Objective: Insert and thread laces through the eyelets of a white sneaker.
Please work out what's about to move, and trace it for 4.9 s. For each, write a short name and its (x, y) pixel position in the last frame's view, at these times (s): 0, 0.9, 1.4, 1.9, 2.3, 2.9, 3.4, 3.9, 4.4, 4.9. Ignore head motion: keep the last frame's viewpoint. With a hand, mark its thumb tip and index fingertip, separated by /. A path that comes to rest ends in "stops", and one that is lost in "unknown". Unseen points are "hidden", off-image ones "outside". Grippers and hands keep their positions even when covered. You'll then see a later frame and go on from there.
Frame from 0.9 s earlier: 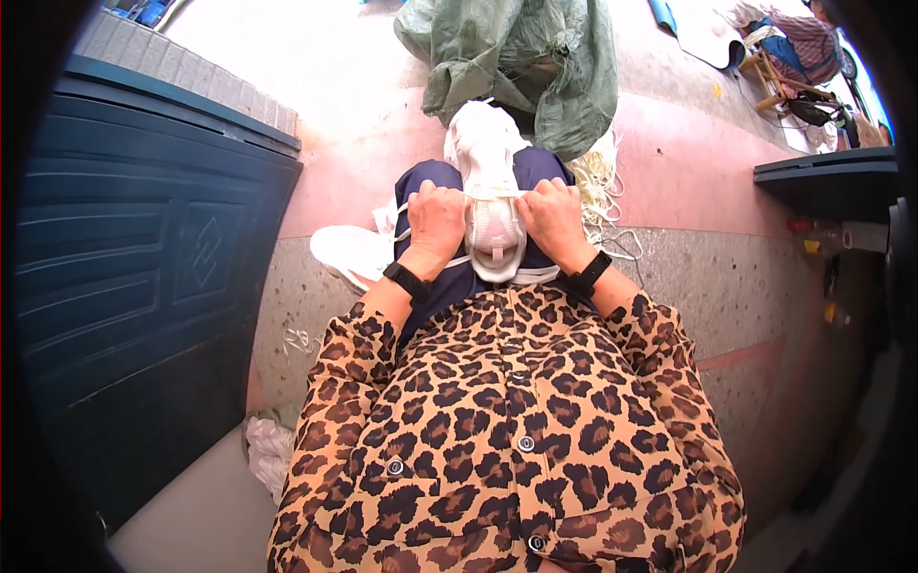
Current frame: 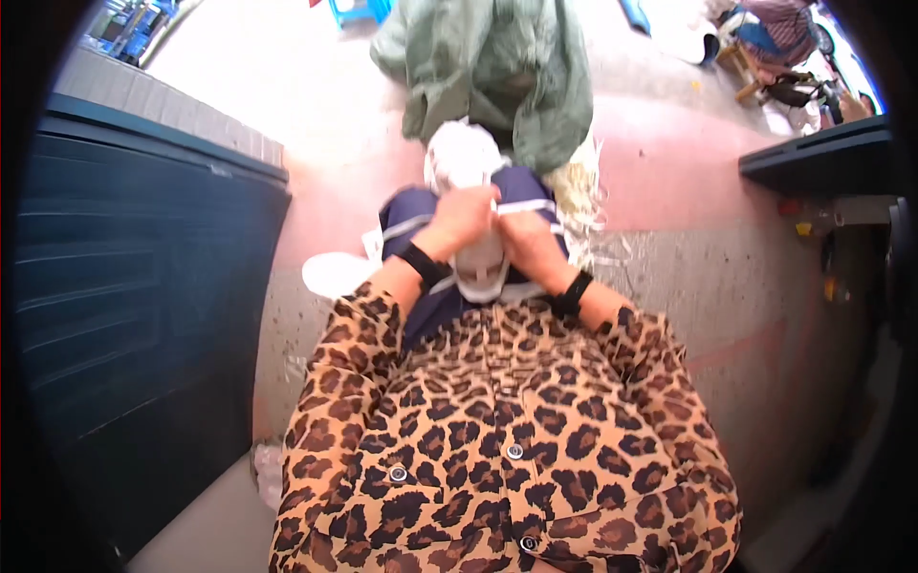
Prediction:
white sneaker: (472, 201) (478, 201) (473, 210) stops
white flat shoelace: (498, 211) (486, 202) (522, 215) (474, 227) (468, 221) (494, 221) (529, 226) (437, 224) (477, 224) (481, 221)
left hand: (487, 207)/(487, 202) (503, 211)/(502, 199) (463, 222)/(456, 213) (444, 232)/(445, 234) (440, 228)/(436, 231) (428, 221)/(427, 218) (469, 224)/(473, 227) (181, 141)/(184, 153) (463, 238)/(457, 235) (471, 237)/(466, 239)
right hand: (507, 234)/(503, 227) (504, 238)/(511, 233) (715, 159)/(705, 159) (480, 265)/(485, 266) (464, 240)/(465, 236) (723, 159)/(721, 183) (810, 219)/(803, 236) (522, 213)/(520, 200) (509, 250)/(520, 251) (511, 238)/(510, 221)

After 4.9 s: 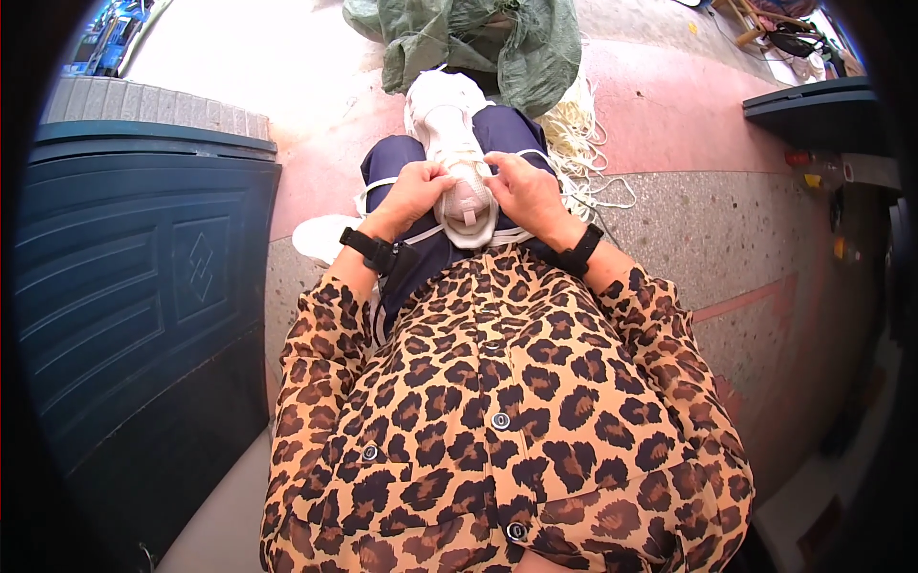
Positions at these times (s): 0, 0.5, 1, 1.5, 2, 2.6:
white flat shoelace: (462, 163) (457, 164) (453, 161) (417, 142) (410, 141) (449, 163)
left hand: (454, 181)/(449, 183) (457, 176)/(448, 183) (457, 174)/(445, 170) (280, 11)/(297, 19) (194, 42)/(206, 44) (428, 172)/(430, 160)
right hand: (493, 178)/(491, 161) (472, 169)/(470, 149) (466, 166)/(467, 156) (494, 160)/(491, 168) (480, 169)/(481, 166) (464, 172)/(468, 167)

